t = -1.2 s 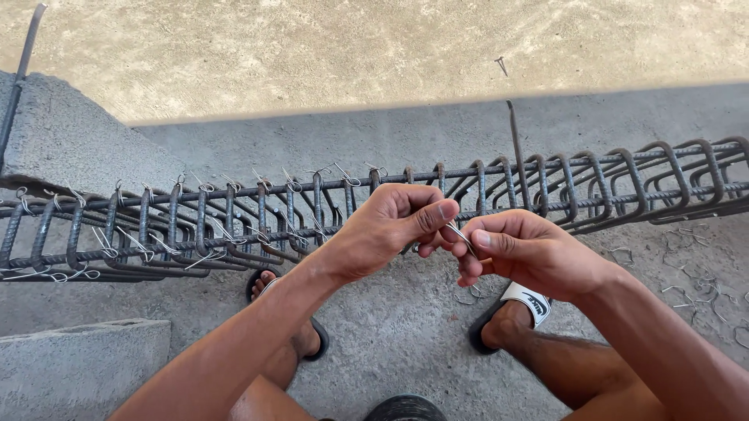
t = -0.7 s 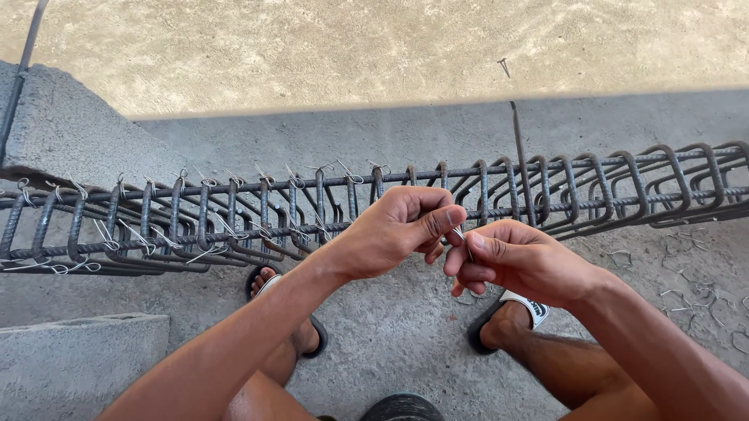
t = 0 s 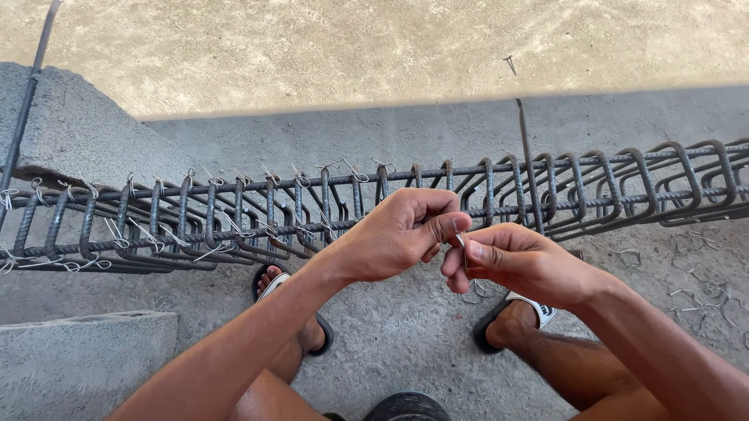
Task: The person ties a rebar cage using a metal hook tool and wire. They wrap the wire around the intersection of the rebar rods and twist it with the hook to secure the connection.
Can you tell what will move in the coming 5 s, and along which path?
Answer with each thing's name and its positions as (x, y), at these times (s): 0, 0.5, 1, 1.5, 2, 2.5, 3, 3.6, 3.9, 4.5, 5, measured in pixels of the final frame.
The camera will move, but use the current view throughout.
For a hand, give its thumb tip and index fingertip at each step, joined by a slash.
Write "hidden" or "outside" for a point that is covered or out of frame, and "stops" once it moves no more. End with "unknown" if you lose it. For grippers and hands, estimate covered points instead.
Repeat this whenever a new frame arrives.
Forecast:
thin metal tie wire: (460, 240) (462, 246) (475, 253) (470, 249) (466, 256) (461, 250) (478, 216) (467, 256) (476, 242) (469, 265) (470, 246)
left hand: (462, 218)/(452, 246) (466, 226)/(453, 250) (467, 244)/(448, 266) (469, 238)/(450, 271) (457, 248)/(428, 275) (458, 239)/(434, 273) (469, 209)/(463, 248) (469, 252)/(434, 276) (469, 237)/(447, 278) (454, 253)/(414, 273) (456, 240)/(413, 256)
right hand: (471, 242)/(453, 276) (470, 250)/(454, 240) (477, 257)/(464, 260) (477, 247)/(479, 291) (474, 257)/(486, 291) (472, 266)/(469, 259) (502, 208)/(490, 208) (503, 264)/(472, 252) (501, 251)/(480, 240) (480, 263)/(491, 313) (479, 251)/(515, 288)

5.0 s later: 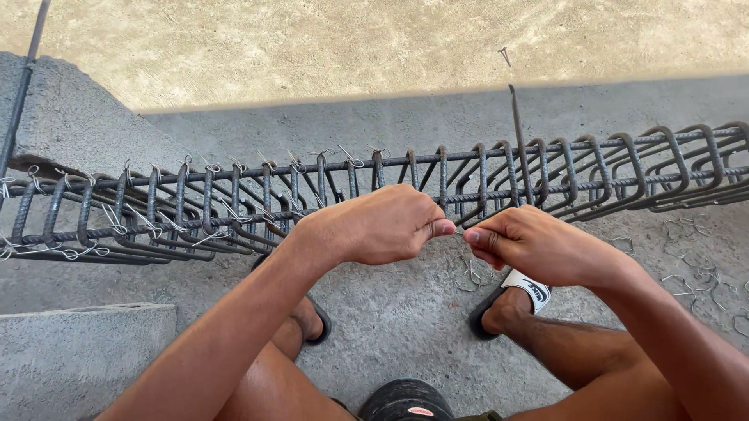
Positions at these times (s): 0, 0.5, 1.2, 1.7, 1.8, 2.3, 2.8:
thin metal tie wire: (460, 232) (448, 228) (437, 214) (449, 238) (445, 235) (449, 179) (445, 189)
left hand: (446, 225)/(404, 243) (443, 219)/(407, 240) (426, 199)/(401, 241) (437, 235)/(406, 258) (435, 231)/(410, 259) (424, 170)/(420, 216) (437, 176)/(429, 218)
right hand: (469, 237)/(505, 272) (457, 225)/(474, 251) (449, 221)/(461, 227) (457, 225)/(476, 228) (457, 226)/(474, 228) (477, 194)/(486, 200) (458, 212)/(451, 194)

